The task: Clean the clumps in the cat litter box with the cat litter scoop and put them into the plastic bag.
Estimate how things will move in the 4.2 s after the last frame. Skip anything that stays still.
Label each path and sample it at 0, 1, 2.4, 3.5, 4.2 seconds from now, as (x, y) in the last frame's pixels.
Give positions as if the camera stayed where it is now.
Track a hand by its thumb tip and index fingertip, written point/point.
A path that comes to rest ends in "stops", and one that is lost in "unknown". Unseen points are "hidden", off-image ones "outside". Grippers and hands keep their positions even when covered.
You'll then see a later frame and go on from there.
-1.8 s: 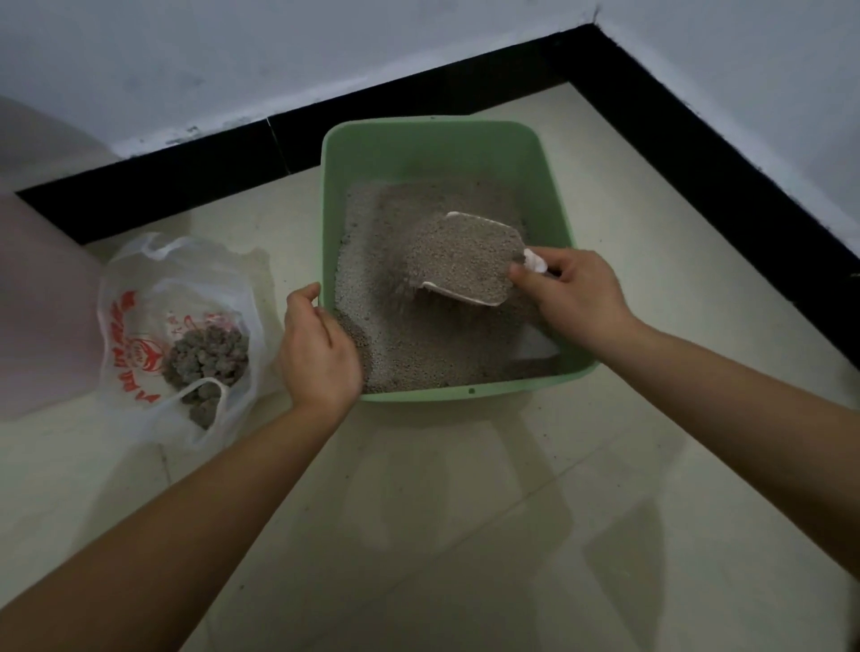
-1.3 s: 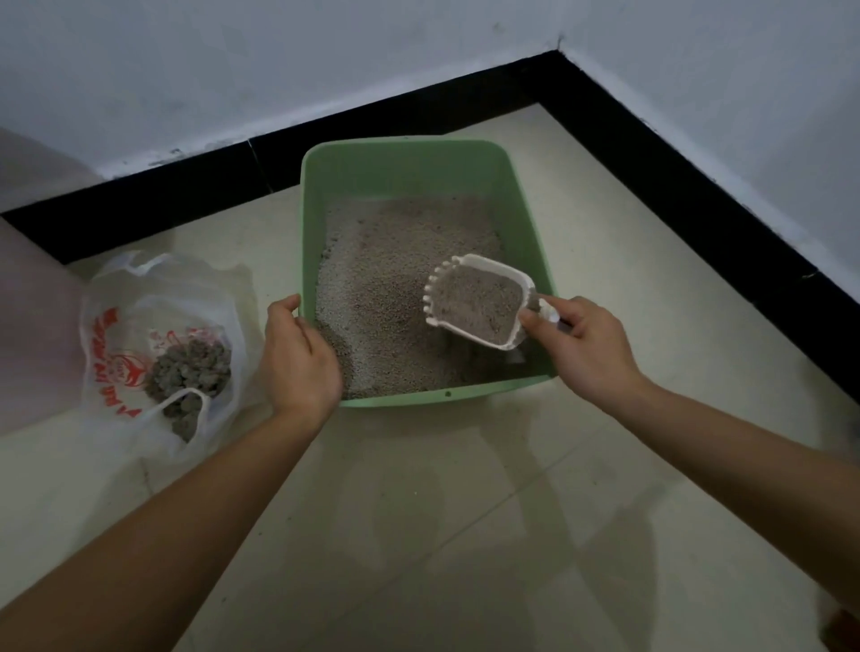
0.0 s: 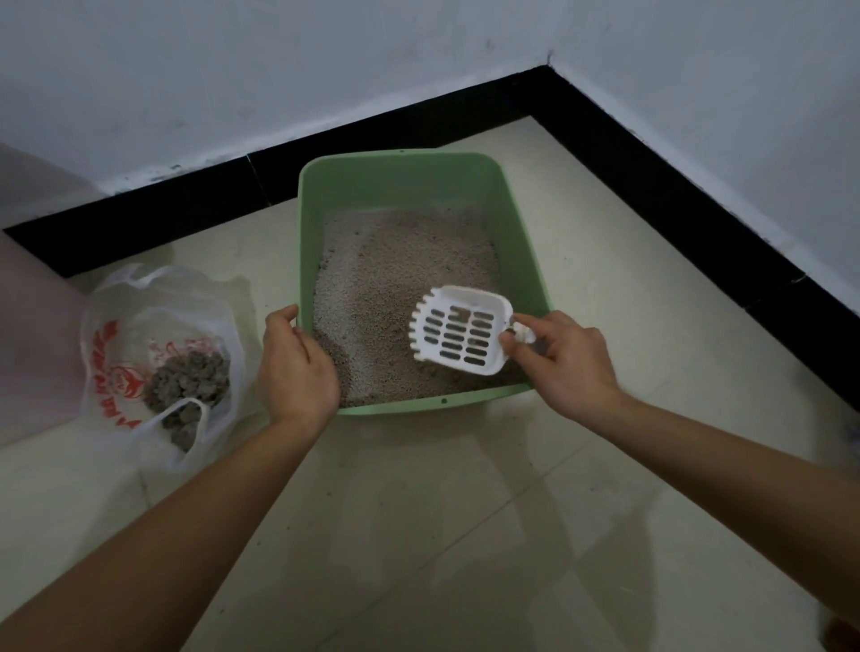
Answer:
white slotted litter scoop: (484, 331) (425, 300) (458, 273) (456, 353) (437, 304)
left hand: (293, 328)/(290, 309) (238, 364)/(235, 344) (298, 315)/(270, 306) (299, 319)/(299, 318) (289, 317)/(298, 322)
right hand: (507, 329)/(501, 318) (446, 296)/(438, 282) (471, 262)/(478, 261) (457, 345)/(477, 357) (462, 311)/(453, 306)

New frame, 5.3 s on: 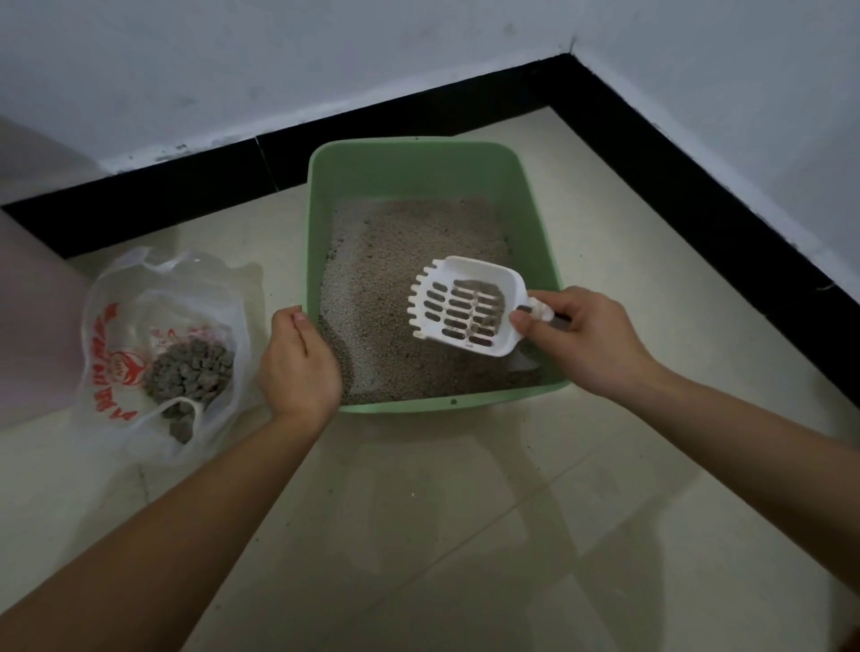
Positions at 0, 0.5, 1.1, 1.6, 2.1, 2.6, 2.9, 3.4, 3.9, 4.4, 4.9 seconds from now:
white slotted litter scoop: (492, 309) (502, 298) (525, 325) (474, 342) (447, 356) (417, 348) (457, 297) (493, 324) (513, 324) (509, 345) (501, 344)
right hand: (515, 313)/(505, 300) (526, 302)/(516, 285) (552, 311)/(540, 296) (481, 342)/(492, 341) (442, 362)/(446, 375) (431, 354)/(434, 363) (478, 304)/(476, 309) (516, 335)/(509, 340) (542, 336)/(535, 337) (535, 351)/(531, 344) (527, 352)/(521, 342)

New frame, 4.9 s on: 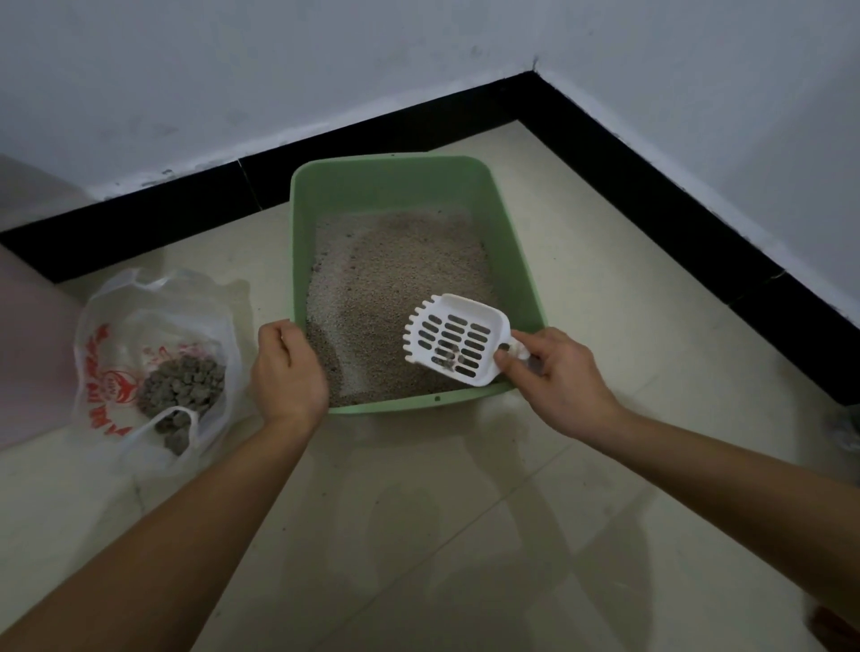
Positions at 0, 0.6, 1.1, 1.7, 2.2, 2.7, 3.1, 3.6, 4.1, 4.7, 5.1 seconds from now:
white slotted litter scoop: (478, 343) (477, 343) (346, 257) (123, 297) (241, 290) (387, 262) (186, 261) (167, 381) (209, 238) (554, 284) (543, 285)
translucent plastic bag with red print: (159, 372) (159, 372) (159, 372) (129, 384) (131, 375) (149, 378) (149, 378) (137, 395) (169, 379) stops
left hand: (279, 324)/(293, 332) (288, 320)/(296, 338) (165, 398)/(158, 415) (105, 429)/(107, 471) (147, 397)/(155, 437) (295, 324)/(291, 346) (128, 421)/(111, 429) (76, 452)/(61, 506) (150, 401)/(139, 429) (298, 349)/(270, 311) (290, 350)/(272, 323)
right hand: (502, 348)/(497, 340) (500, 347)/(491, 345) (361, 258)/(358, 257) (184, 312)/(164, 298) (251, 289)/(266, 292) (399, 273)/(406, 269) (250, 281)/(224, 269) (248, 392)/(224, 388) (242, 273)/(243, 227) (550, 297)/(552, 314) (522, 282)/(518, 308)

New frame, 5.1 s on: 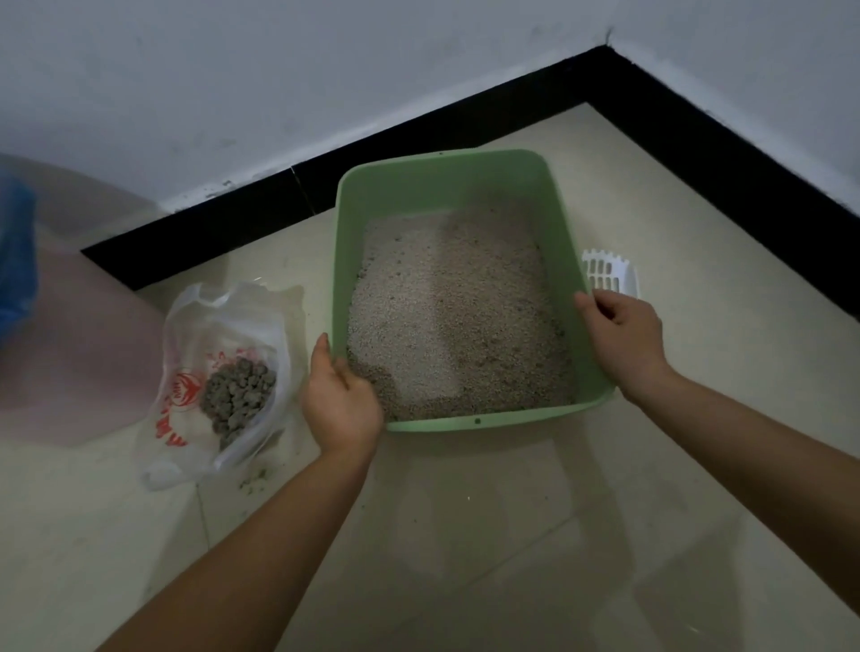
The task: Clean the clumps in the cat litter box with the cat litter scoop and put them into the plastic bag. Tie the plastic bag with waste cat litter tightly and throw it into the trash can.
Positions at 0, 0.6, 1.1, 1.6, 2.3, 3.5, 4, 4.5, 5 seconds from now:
green litter box: (464, 297) (435, 246) (417, 244) stops
translucent plastic bag with red print: (223, 386) (223, 386) (201, 384) (181, 369) (225, 357) (134, 440) (198, 423) (214, 438) (208, 446)
left hand: (330, 362)/(314, 333) (294, 303)/(277, 335) (165, 491)/(164, 470) (55, 347)/(46, 320) (146, 376)/(81, 385) (25, 267)/(9, 315) (132, 397)/(165, 356) (156, 354)/(167, 389) (167, 372)/(162, 406)
right hand: (581, 292)/(576, 320) (520, 210)/(544, 211) (204, 299)/(234, 288) (153, 225)/(184, 251) (216, 350)/(263, 256) (140, 367)/(194, 381) (210, 354)/(226, 389) (230, 398)/(273, 403) (149, 312)/(178, 326)

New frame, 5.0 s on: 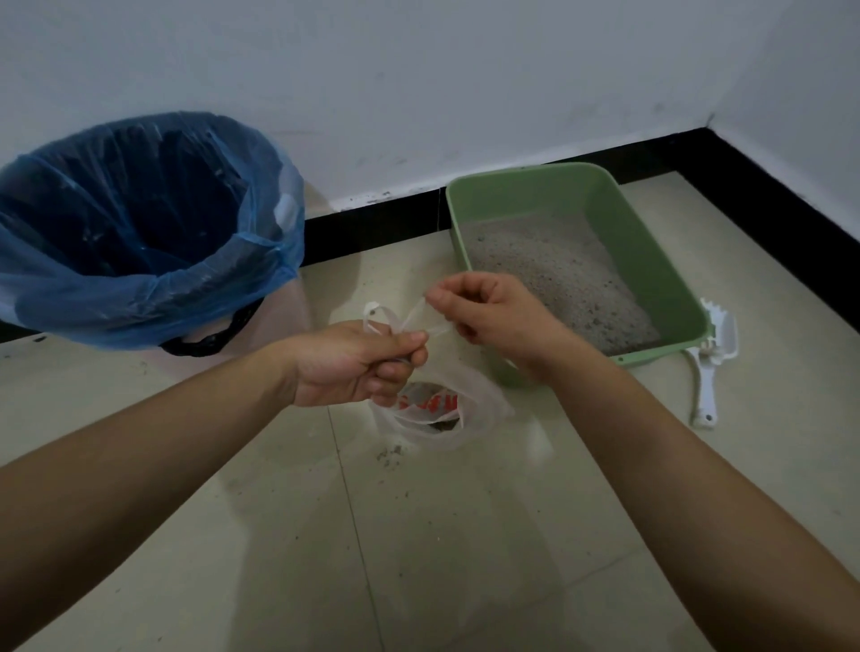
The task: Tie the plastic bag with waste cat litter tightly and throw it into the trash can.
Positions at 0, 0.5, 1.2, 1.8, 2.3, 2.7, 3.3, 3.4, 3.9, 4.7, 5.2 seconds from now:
translucent plastic bag with red print: (437, 403) (421, 388) (423, 387) (419, 388) (424, 379) (428, 397) (418, 418) (415, 419) (419, 423) (417, 423) (398, 418)
left hand: (427, 336)/(422, 362) (409, 330)/(421, 324) (392, 333)/(402, 325) (384, 308)/(380, 292) (373, 287)/(393, 281) (334, 324)/(351, 310) (355, 307)/(369, 305) (347, 295)/(358, 292) (384, 391)/(359, 429) (391, 380)/(397, 399) (363, 333)/(384, 356)
right hand: (428, 286)/(426, 302) (456, 367)/(452, 369) (435, 329)/(438, 339) (436, 366)/(445, 386) (490, 285)/(466, 294) (526, 314)/(517, 308) (522, 282)/(516, 301) (498, 289)/(503, 289) (451, 394)/(452, 406) (438, 389)/(445, 413) (422, 379)/(435, 413)

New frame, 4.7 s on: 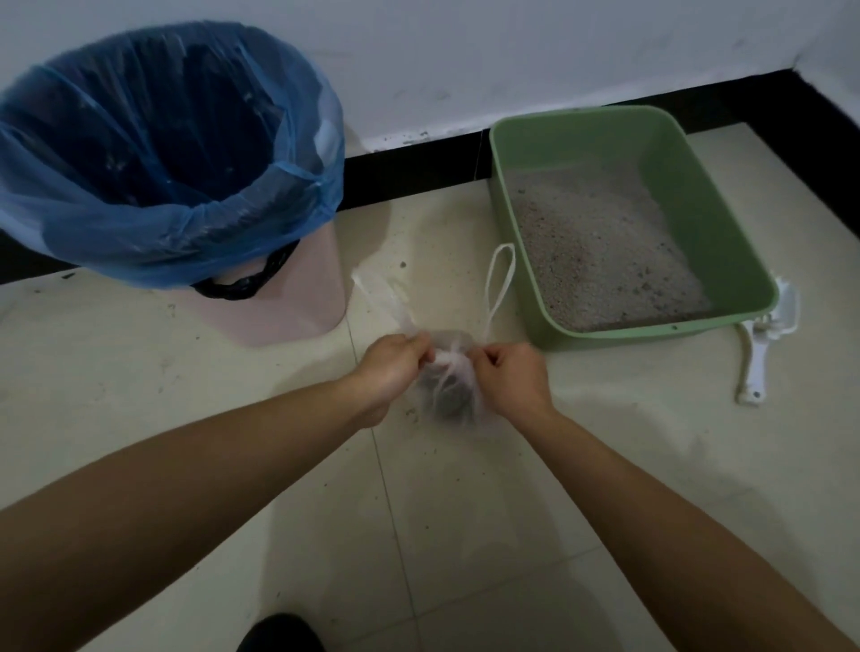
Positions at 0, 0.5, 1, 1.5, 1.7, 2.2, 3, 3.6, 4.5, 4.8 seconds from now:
translucent plastic bag with red print: (450, 382) (433, 375) (436, 376) (441, 381) (446, 380) (452, 359) (427, 340) (424, 372) (412, 379) (402, 383)
left hand: (427, 336)/(433, 356) (400, 285)/(420, 310) (411, 319)/(422, 322) (435, 320)/(447, 327) (430, 313)/(445, 323) (408, 265)/(438, 281) (419, 318)/(380, 308) (418, 348)/(391, 320) (397, 316)/(402, 306) (394, 330)/(393, 314)
right hand: (472, 348)/(478, 374) (459, 337)/(470, 373) (454, 343)/(462, 357) (450, 344)/(466, 360) (445, 341)/(453, 311) (518, 258)/(505, 272) (487, 317)/(502, 340) (444, 354)/(439, 326) (428, 355)/(421, 342) (424, 373)/(415, 358)

